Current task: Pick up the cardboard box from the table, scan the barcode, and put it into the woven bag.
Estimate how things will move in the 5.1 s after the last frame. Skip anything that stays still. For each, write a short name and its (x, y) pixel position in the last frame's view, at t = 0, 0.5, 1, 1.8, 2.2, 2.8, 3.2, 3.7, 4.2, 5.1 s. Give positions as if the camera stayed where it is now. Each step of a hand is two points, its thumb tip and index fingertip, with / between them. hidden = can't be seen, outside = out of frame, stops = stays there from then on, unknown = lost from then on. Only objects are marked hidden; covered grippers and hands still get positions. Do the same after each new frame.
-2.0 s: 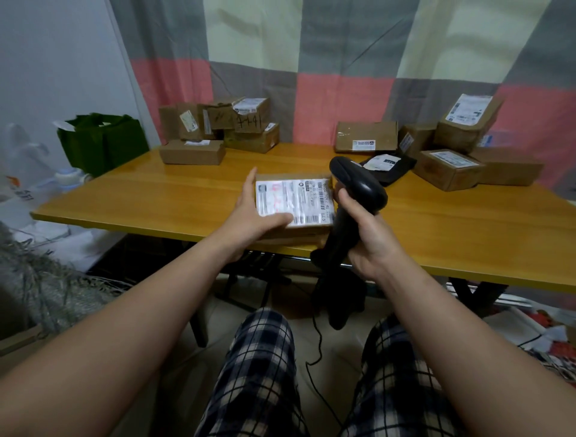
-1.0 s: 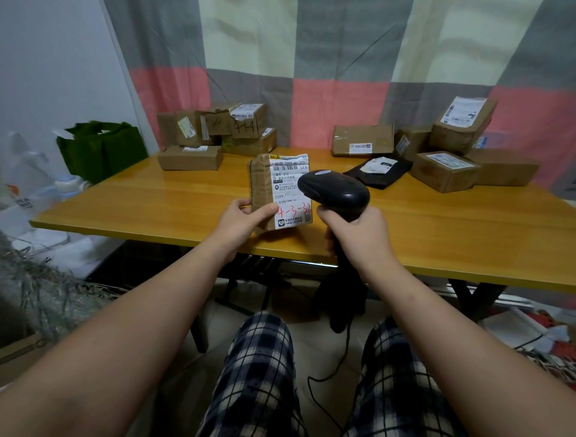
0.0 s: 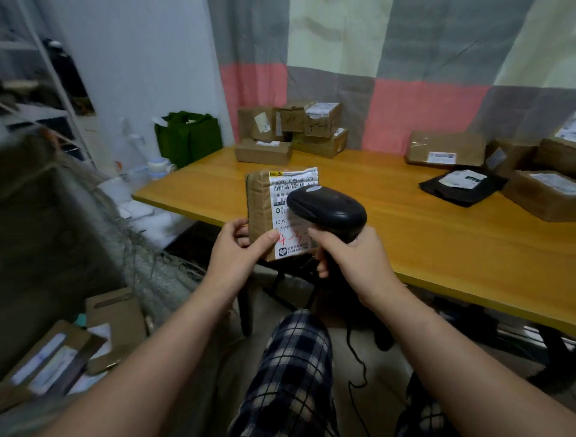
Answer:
black barcode scanner: (331, 223) (166, 297) (185, 287) (390, 220) (540, 198) (527, 137) (488, 167) (464, 184) (459, 185) (449, 176)
cardboard box with red writing on its label: (281, 214) (55, 323) (125, 324) (120, 324) stops
thin flat cardboard box: (445, 149) (445, 149) (445, 149) (445, 149) (445, 149) (457, 137) (443, 149) (411, 180) (393, 171) (389, 167)
left hand: (281, 232)/(251, 218) (69, 333)/(16, 350) (120, 322)/(96, 330) (317, 217)/(307, 198) (431, 186)/(422, 169) (478, 143)/(470, 122) (443, 164)/(436, 132) (416, 189)/(387, 167) (401, 182)/(377, 178) (356, 139)/(351, 151)
right hand: (308, 231)/(313, 239) (149, 320)/(159, 297) (179, 299)/(185, 293) (365, 215)/(372, 215) (509, 182)/(514, 191) (510, 126)/(511, 134) (477, 159)/(477, 166) (448, 180)/(452, 189) (440, 176)/(445, 186) (431, 191)/(430, 177)

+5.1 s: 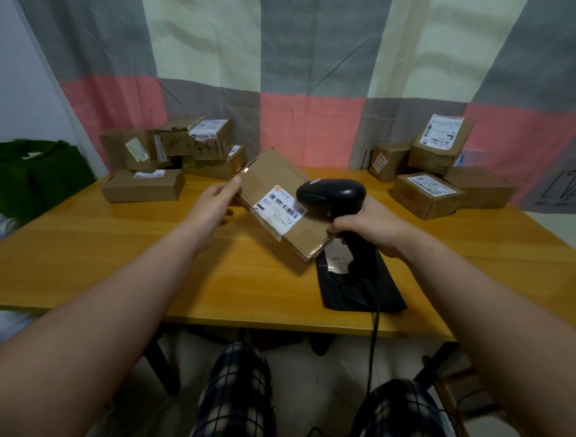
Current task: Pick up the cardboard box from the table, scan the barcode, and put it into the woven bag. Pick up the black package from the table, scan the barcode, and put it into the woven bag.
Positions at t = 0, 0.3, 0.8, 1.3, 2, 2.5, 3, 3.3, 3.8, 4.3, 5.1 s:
black barcode scanner: (341, 212) (330, 216) (331, 231) (328, 232) (270, 235) (24, 401) (34, 421) (71, 393) (131, 356) (363, 284) (324, 254)
thin flat cardboard box: (284, 205) (278, 218) (265, 193) (267, 195) (208, 215) outside outside outside outside stops
black plastic package: (358, 275) (358, 275) (358, 275) (358, 275) (358, 275) (358, 275) (358, 275) (358, 275) (358, 275) (358, 275) (274, 278)
left hand: (241, 177)/(241, 188) (234, 211)/(234, 212) (235, 222)/(231, 219) (238, 221)/(227, 218) (178, 260)/(162, 255) outside outside outside outside (280, 289)/(267, 276) (257, 244)/(255, 232)
right hand: (327, 230)/(324, 214) (318, 229)/(318, 215) (310, 224)/(315, 231) (308, 227)/(313, 231) (247, 235)/(252, 243) outside/(11, 403) outside/(30, 423) (55, 422)/(65, 397) (103, 382)/(116, 358) (339, 288)/(348, 267) (296, 260)/(306, 255)

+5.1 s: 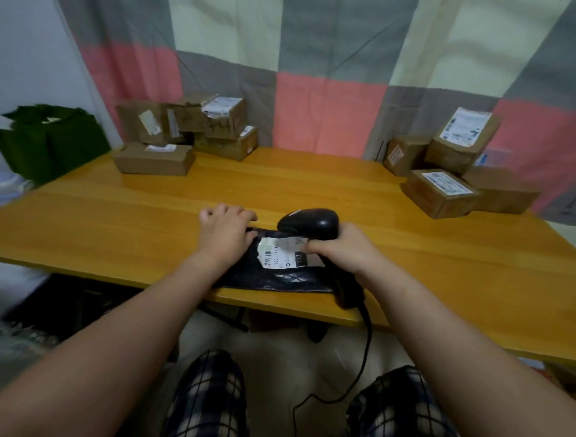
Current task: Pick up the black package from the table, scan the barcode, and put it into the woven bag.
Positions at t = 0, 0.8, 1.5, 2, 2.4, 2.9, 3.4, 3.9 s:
black barcode scanner: (321, 241) (330, 231) (321, 216) (317, 215) (298, 221) outside outside outside
black plastic package: (275, 262) (275, 207) (264, 193) (258, 192) (235, 184) outside outside outside
left hand: (257, 225)/(256, 214) (268, 219)/(242, 216) (253, 165)/(253, 165) (247, 165)/(246, 166) (223, 165)/(224, 162) outside outside outside
right hand: (292, 245)/(303, 241) (309, 232)/(316, 226) (299, 211)/(314, 233) (296, 210)/(313, 233) (274, 219)/(287, 235) outside outside outside

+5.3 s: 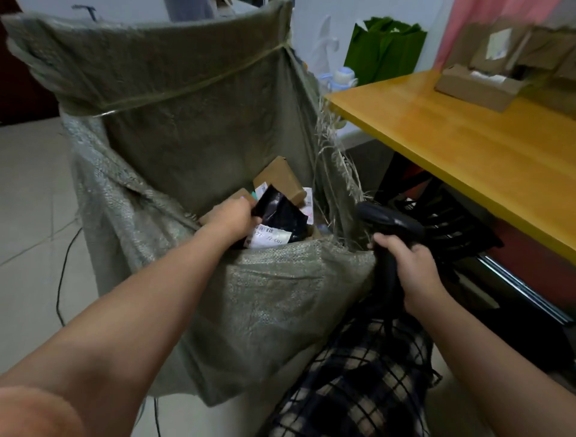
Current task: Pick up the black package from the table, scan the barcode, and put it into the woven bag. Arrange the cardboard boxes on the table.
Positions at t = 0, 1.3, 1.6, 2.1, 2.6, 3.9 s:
black barcode scanner: (390, 236) (380, 204) (399, 172) (421, 230) outside outside
black plastic package: (275, 221) hidden hidden (319, 192) hidden hidden
large woven bag: (207, 198) (210, 214) (219, 216) (215, 208) (304, 109) (304, 109)
left hand: (258, 216)/(252, 211) (282, 214)/(280, 214) (302, 130)/(302, 130) (347, 229)/(337, 226) outside outside
right hand: (372, 235)/(370, 236) (355, 209)/(358, 206) (373, 172)/(377, 172) (398, 234)/(401, 229) outside outside

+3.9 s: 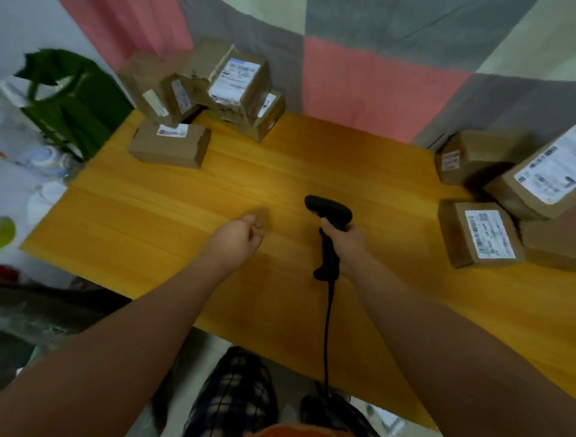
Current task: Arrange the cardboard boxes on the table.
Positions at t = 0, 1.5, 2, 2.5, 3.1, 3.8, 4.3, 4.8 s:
black barcode scanner: (329, 230) (301, 226) stops
shallow cardboard mailer box with small labels: (170, 143) (170, 143) (170, 143) (187, 261) (195, 316) stops
tall plain cardboard box: (135, 77) (158, 84) (163, 119) (152, 182) (159, 229) (141, 210) stops
long narrow cardboard box: (165, 93) (182, 95) (193, 135) (192, 195) (207, 238) (192, 234) (182, 207) (182, 207)
worn taped cardboard box: (205, 69) (219, 76) (228, 113) (228, 168) (243, 243) (230, 219) stops
cardboard box with black handwritten numbers: (239, 86) (249, 83) (263, 121) (273, 175) (293, 254) (281, 255) (269, 253) (269, 253)
left hand: (262, 230)/(258, 225) (173, 67)/(153, 50) (177, 105)/(154, 87) (174, 173)/(138, 149) (191, 227)/(154, 200) (226, 205)/(213, 168) (449, 207)/(449, 170) outside/(531, 117)
right hand: (320, 219)/(329, 227) (214, 70)/(249, 47) (227, 111)/(261, 83) (231, 169)/(266, 132) (257, 249)/(297, 211) (289, 231)/(318, 204) (503, 224)/(533, 214) outside

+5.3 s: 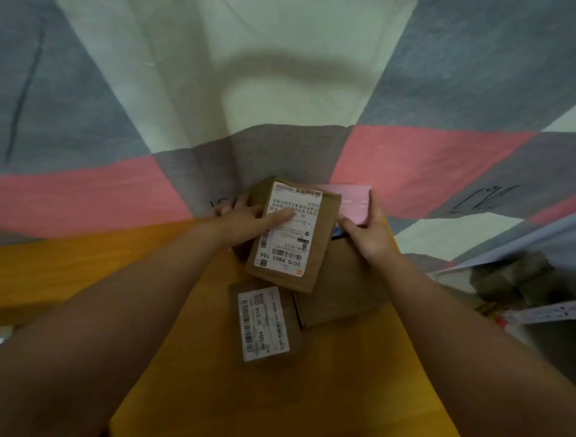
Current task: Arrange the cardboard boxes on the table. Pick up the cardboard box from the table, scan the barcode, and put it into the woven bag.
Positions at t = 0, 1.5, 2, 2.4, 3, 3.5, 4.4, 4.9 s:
black barcode scanner: outside outside outside (59, 418) outside outside outside outside
small cardboard box with end label: (252, 212) (209, 319) (194, 342) stops
taped cardboard box with large shipping label: (292, 234) (241, 406) (247, 414) stops
pink box: (349, 205) (303, 304) (336, 320) stops
left hand: (292, 214)/(275, 205) (181, 407)/(168, 336) outside outside outside outside outside outside
right hand: (338, 214)/(370, 190) (291, 369)/(307, 322) outside outside/(83, 383) outside outside outside outside

